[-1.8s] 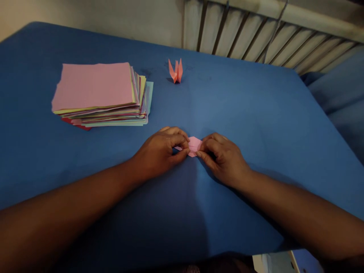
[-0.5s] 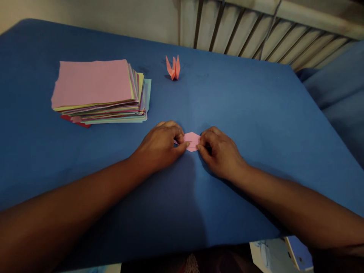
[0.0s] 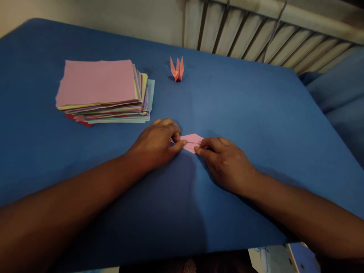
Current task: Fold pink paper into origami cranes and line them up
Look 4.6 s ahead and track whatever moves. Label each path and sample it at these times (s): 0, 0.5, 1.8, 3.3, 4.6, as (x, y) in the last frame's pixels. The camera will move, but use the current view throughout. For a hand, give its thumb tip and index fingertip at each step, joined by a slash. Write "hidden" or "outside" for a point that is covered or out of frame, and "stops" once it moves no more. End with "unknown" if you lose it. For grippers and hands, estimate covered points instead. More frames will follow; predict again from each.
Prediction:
left hand: (186, 142)/(179, 144) (185, 145)/(194, 142) (191, 139)/(195, 135) (196, 140)/(191, 141) (187, 144)/(190, 145)

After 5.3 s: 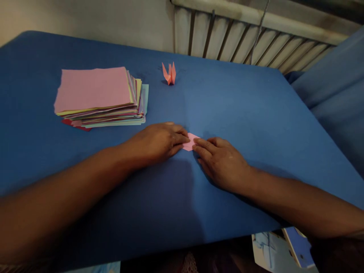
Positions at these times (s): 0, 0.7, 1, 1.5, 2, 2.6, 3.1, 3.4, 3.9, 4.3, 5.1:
partly folded pink origami paper: (190, 142) (190, 142) (190, 142) (190, 141) (189, 141) (193, 141) (187, 142) (187, 141) (185, 132) (185, 131) (188, 132)
left hand: (186, 146)/(191, 145) (186, 141)/(185, 142) (189, 143)/(189, 143) (184, 137)/(183, 139) (179, 137)/(178, 138) (185, 140)/(183, 142) (186, 139)/(188, 129) (185, 138)/(182, 138) (181, 135)/(178, 138) (179, 135)/(178, 137) (178, 135)/(185, 135)
right hand: (200, 158)/(192, 148) (196, 143)/(193, 145) (195, 142)/(192, 142) (196, 137)/(197, 138) (204, 147)/(198, 145) (204, 135)/(205, 135) (192, 139)/(195, 138) (190, 137)/(190, 135) (190, 134)/(189, 137) (189, 136)/(191, 139) (197, 134)/(197, 135)

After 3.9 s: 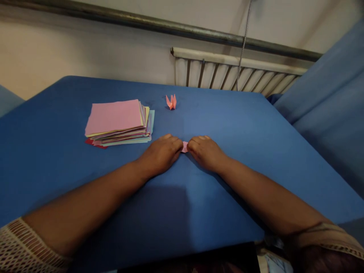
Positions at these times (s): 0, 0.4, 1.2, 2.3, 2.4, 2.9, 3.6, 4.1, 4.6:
left hand: (182, 150)/(180, 152) (180, 150)/(179, 152) (179, 150)/(185, 150) (179, 150)/(178, 150) (179, 149)/(180, 151) (182, 145)/(183, 142) (182, 146)/(182, 145) (181, 148)/(185, 150) (183, 150)/(185, 148)
right hand: (189, 149)/(189, 152) (189, 150)/(191, 153) (196, 149)/(196, 150) (191, 155)/(188, 158) stops

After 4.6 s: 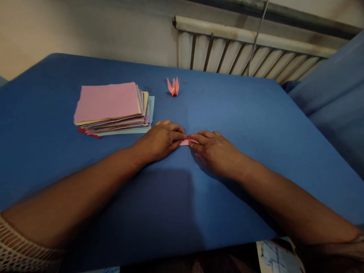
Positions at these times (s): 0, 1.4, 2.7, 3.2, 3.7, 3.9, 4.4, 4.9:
partly folded pink origami paper: (186, 142) (188, 140) (189, 141) (189, 142) (190, 142) (190, 144) (190, 145) (192, 138)
right hand: (194, 151)/(187, 146) (193, 138)/(191, 142) (195, 138)/(194, 139) (195, 138)/(195, 140) (199, 137)/(198, 139) (198, 141)/(198, 143) (194, 144)/(192, 139) (193, 136)/(197, 132)

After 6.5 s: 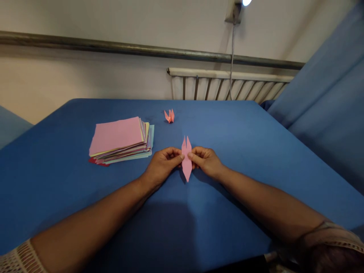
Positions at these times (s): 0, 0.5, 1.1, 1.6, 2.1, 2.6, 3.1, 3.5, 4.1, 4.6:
partly folded pink origami paper: (187, 159) (186, 161) (186, 165) (185, 166) (186, 167) (185, 168) (188, 159) (186, 158) (188, 156) (187, 154)
left hand: (187, 156)/(183, 159) (186, 155)/(182, 158) (185, 152)/(179, 158) (181, 149)/(181, 158) (180, 148)/(178, 153) (181, 148)/(178, 156) (188, 157)/(182, 156) (186, 156)/(176, 154) (186, 156)/(185, 152) (187, 158)/(183, 151)
right hand: (186, 155)/(190, 161) (185, 158)/(190, 164) (185, 162)/(187, 166) (185, 163)/(187, 167) (185, 164)/(188, 167) (183, 165)/(187, 169) (186, 155)/(189, 161) (187, 155)/(191, 157) (189, 153)/(189, 152) (189, 154)/(187, 151)

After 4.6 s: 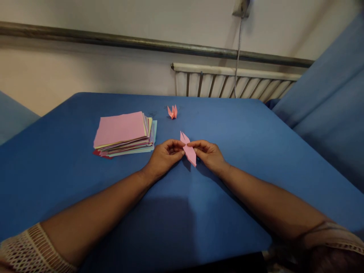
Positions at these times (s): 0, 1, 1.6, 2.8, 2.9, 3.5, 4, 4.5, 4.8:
partly folded pink origami paper: (189, 149) (188, 152) (188, 153) (189, 155) (190, 156) (189, 159) (190, 155) (191, 147) (188, 150)
left hand: (188, 153)/(185, 146) (189, 152)/(184, 151) (190, 152)/(183, 153) (190, 153)/(184, 148) (190, 153)/(186, 149) (190, 151)/(186, 150) (188, 150)/(185, 147) (194, 160)/(189, 153) (191, 152)/(184, 152)
right hand: (191, 149)/(189, 146) (189, 149)/(192, 149) (187, 150)/(192, 147) (189, 149)/(194, 152) (189, 149)/(195, 152) (189, 149)/(195, 154) (191, 147)/(197, 151) (192, 150)/(190, 156) (195, 144)/(196, 150)

